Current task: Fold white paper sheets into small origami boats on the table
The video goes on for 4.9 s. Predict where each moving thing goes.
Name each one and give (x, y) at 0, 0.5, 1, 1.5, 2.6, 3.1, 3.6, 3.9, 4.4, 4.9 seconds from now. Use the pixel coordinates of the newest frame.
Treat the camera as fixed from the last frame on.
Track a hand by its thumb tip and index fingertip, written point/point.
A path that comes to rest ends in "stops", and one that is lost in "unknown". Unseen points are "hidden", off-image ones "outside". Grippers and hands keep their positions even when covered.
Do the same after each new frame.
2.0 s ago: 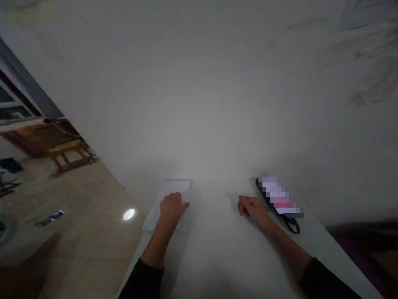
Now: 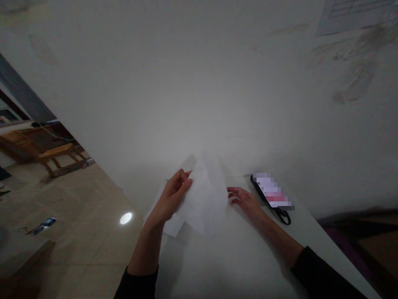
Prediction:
white paper sheet: (203, 196) (224, 190) (222, 186) (214, 192) (222, 198) (221, 208) (216, 210) (213, 212) (218, 202) (224, 202)
left hand: (193, 181)/(185, 186) (200, 183)/(201, 183) (198, 184)/(198, 188) (206, 188)/(202, 182) (204, 190)/(203, 190) (203, 193)/(205, 192) (212, 202)/(211, 198) (218, 208)/(217, 192) (209, 191)/(210, 193) (215, 197)/(213, 202)
right hand: (240, 190)/(231, 196) (239, 189)/(239, 187) (247, 186)/(238, 191) (238, 206)/(224, 201) (236, 195)/(237, 196) (236, 197)/(233, 196) (234, 203)/(228, 208) (232, 207)/(223, 214) (227, 203)/(227, 200) (230, 198)/(232, 204)

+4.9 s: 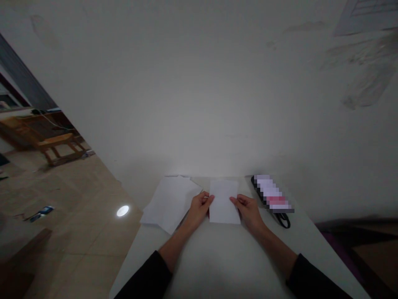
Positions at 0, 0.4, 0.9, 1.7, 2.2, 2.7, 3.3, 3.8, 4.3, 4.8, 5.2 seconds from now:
white paper sheet: (224, 202) (222, 201) (222, 201) (222, 202) (220, 210) (222, 209) (223, 218) (225, 215) (221, 197) (226, 197) (226, 197)
left hand: (215, 196)/(212, 201) (212, 195)/(213, 201) (212, 196)/(213, 199) (211, 198)/(213, 200) (208, 196)/(213, 200) (219, 204)/(214, 192) (220, 205)/(222, 208) (219, 203)/(219, 207) (210, 195)/(211, 195) (219, 210)/(220, 195) (218, 208)/(219, 194)
right hand: (231, 198)/(232, 204) (229, 199)/(229, 202) (229, 199)/(228, 200) (231, 201)/(229, 199) (229, 203)/(225, 203) (229, 203)/(224, 203) (225, 205)/(224, 204) (228, 201)/(228, 203) (228, 205)/(224, 205) (229, 202)/(229, 209) (229, 202)/(230, 208)

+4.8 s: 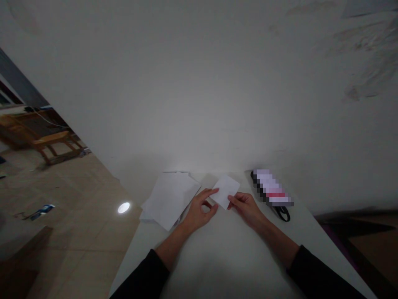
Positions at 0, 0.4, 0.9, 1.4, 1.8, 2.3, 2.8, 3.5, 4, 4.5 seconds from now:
white paper sheet: (225, 192) (225, 192) (227, 199) (227, 197) (225, 194) (218, 189) (227, 206) (227, 210) stops
left hand: (218, 205)/(219, 191) (217, 204)/(218, 190) (215, 201)/(218, 193) (221, 206)/(217, 195) (219, 203)/(217, 196) (209, 191)/(194, 178) (215, 211)/(218, 209) (226, 228)/(224, 224) (222, 222)/(225, 211) (223, 221)/(228, 217)
right hand: (228, 197)/(229, 204) (228, 197)/(229, 203) (226, 206)/(228, 208) (225, 203)/(225, 203) (226, 201)/(225, 201) (237, 193)/(234, 180) (240, 216)/(232, 215) (239, 229)/(235, 223) (236, 211)/(238, 217) (233, 208)/(238, 214)

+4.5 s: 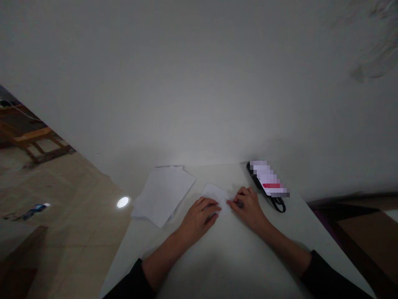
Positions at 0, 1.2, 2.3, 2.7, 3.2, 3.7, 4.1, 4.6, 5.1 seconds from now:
left hand: (217, 216)/(223, 210) (218, 216)/(222, 213) (220, 217)/(222, 215) (209, 223)/(224, 215) (196, 218)/(215, 214) (210, 214)/(216, 210) (216, 205)/(214, 209) (215, 204)/(212, 204) (216, 203)/(211, 201)
right hand: (228, 201)/(233, 206) (225, 198)/(232, 204) (232, 214)/(227, 211) (228, 221)/(220, 218) (230, 216)/(225, 217) (232, 210)/(227, 209) (229, 216)/(221, 213) (226, 219)/(218, 215) (225, 220)/(217, 216)

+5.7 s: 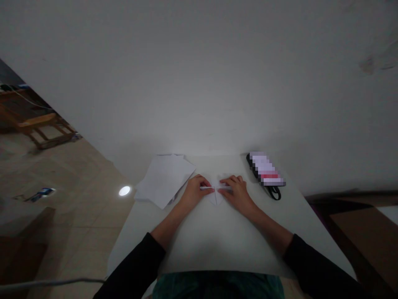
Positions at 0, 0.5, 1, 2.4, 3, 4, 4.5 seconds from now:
white paper sheet: (216, 189) (216, 190) (215, 191) (215, 190) (215, 193) (213, 193) (210, 195)
left hand: (214, 189)/(210, 188) (214, 190)/(210, 188) (215, 190)/(215, 187) (217, 194)/(215, 188) (217, 200)/(216, 193) (214, 212)/(219, 199) (204, 200)/(204, 199)
right hand: (220, 189)/(219, 183) (218, 186)/(219, 187) (220, 186)/(219, 188) (217, 188)/(218, 188) (218, 188)/(218, 188) (220, 202)/(210, 198) (222, 204)/(210, 198)

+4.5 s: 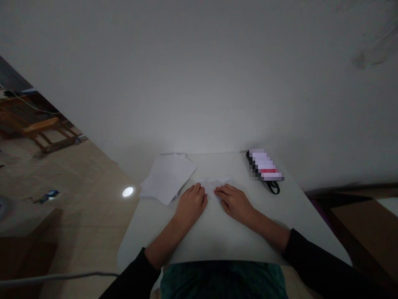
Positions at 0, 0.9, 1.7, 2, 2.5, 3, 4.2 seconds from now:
white paper sheet: (211, 190) (217, 185) (219, 181) (220, 178) (218, 180) (217, 181) (218, 185)
left hand: (207, 195)/(207, 195) (220, 193)/(222, 186) (220, 188)/(220, 185) (214, 183)/(216, 182) (213, 185)/(216, 180) (212, 185)/(217, 172) (215, 185)/(219, 184)
right hand: (223, 199)/(212, 194) (220, 189)/(219, 190) (220, 187)/(218, 186) (218, 186)/(220, 170) (218, 186)/(219, 172) (217, 186)/(220, 178) (223, 185)/(216, 185)

